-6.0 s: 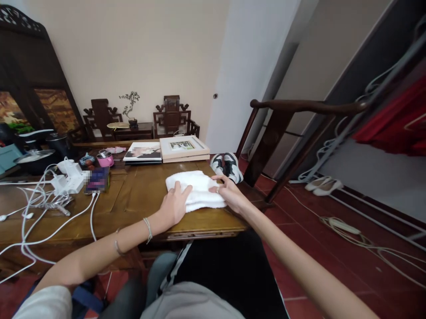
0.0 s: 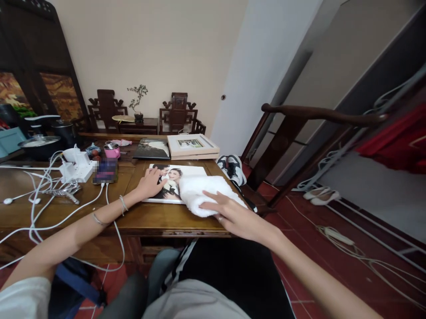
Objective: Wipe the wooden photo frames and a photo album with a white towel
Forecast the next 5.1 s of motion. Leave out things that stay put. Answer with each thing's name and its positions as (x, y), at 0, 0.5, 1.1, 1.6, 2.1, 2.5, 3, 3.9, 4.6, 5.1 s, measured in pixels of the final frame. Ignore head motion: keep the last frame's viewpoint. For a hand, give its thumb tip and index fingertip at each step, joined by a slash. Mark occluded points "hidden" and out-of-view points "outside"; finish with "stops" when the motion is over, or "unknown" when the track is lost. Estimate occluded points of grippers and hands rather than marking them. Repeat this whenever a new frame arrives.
white towel: (210, 195) (204, 178) (196, 167) (207, 199) (199, 169) (204, 199) (202, 172) (204, 184) (197, 167) (205, 185)
right hand: (220, 212)/(197, 204) (207, 182)/(191, 175) (200, 176)/(186, 170) (219, 220)/(194, 211) (202, 180)/(186, 173) (219, 222)/(192, 215) (206, 187)/(189, 179) (212, 204)/(190, 196) (193, 177)/(184, 172) (206, 200)/(195, 197)

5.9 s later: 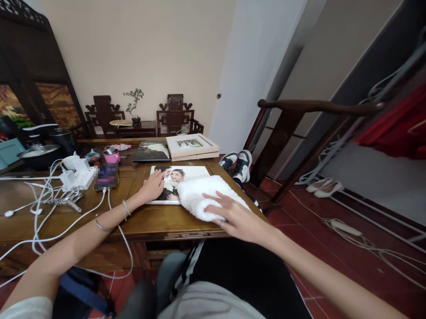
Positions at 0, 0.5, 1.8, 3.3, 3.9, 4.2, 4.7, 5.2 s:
white towel: (210, 197) (202, 172) (206, 179) (199, 165) (204, 177) (197, 164) (209, 193) (199, 164)
right hand: (216, 215)/(201, 213) (199, 182)/(191, 179) (206, 189)/(196, 187) (197, 172)/(192, 173) (208, 184)/(204, 187) (200, 171)/(194, 171) (220, 209)/(209, 204) (197, 171)/(191, 169)

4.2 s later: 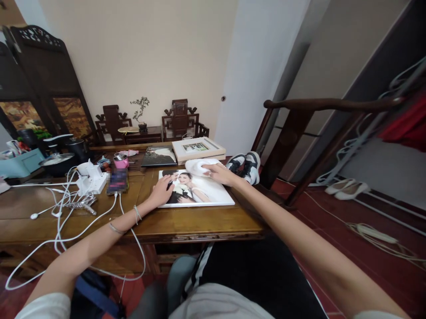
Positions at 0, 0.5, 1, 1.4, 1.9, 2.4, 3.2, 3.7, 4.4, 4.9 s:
white towel: (204, 167) (216, 196) (205, 168) (220, 202) (202, 167) (216, 198) (218, 193) (205, 168) (208, 170) (225, 159)
right hand: (207, 174)/(201, 175) (228, 212)/(217, 207) (204, 174)/(198, 173) (232, 220)/(220, 216) (203, 173)/(200, 175) (226, 213)/(217, 214) (226, 210)/(215, 209) (206, 175)/(200, 175) (218, 179)/(210, 180) (234, 155)/(230, 153)

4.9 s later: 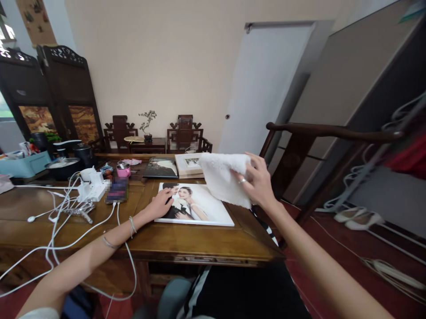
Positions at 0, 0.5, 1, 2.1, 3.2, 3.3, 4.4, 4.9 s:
white towel: (226, 177) (227, 167) (212, 203) (211, 197) (206, 184) (208, 192) (206, 218) (196, 184)
right hand: (235, 175)/(231, 172) (233, 168)/(222, 165) (233, 222)/(207, 212) (224, 212)/(203, 201) (209, 194)/(196, 188) (214, 205)/(197, 199) (222, 240)/(194, 232) (189, 192)/(182, 187)

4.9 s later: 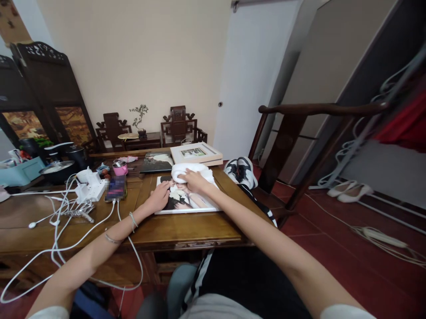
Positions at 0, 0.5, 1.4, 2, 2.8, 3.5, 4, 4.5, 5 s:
white towel: (192, 175) (210, 199) (219, 190) (196, 173) (205, 174) (215, 192) (209, 182) (210, 187) (214, 191)
right hand: (186, 184)/(179, 180) (228, 218)/(203, 213) (225, 205)/(206, 198) (196, 180)/(184, 179) (210, 183)/(198, 181) (230, 206)/(213, 207) (217, 194)/(203, 193) (220, 200)/(204, 200) (225, 205)/(205, 203)

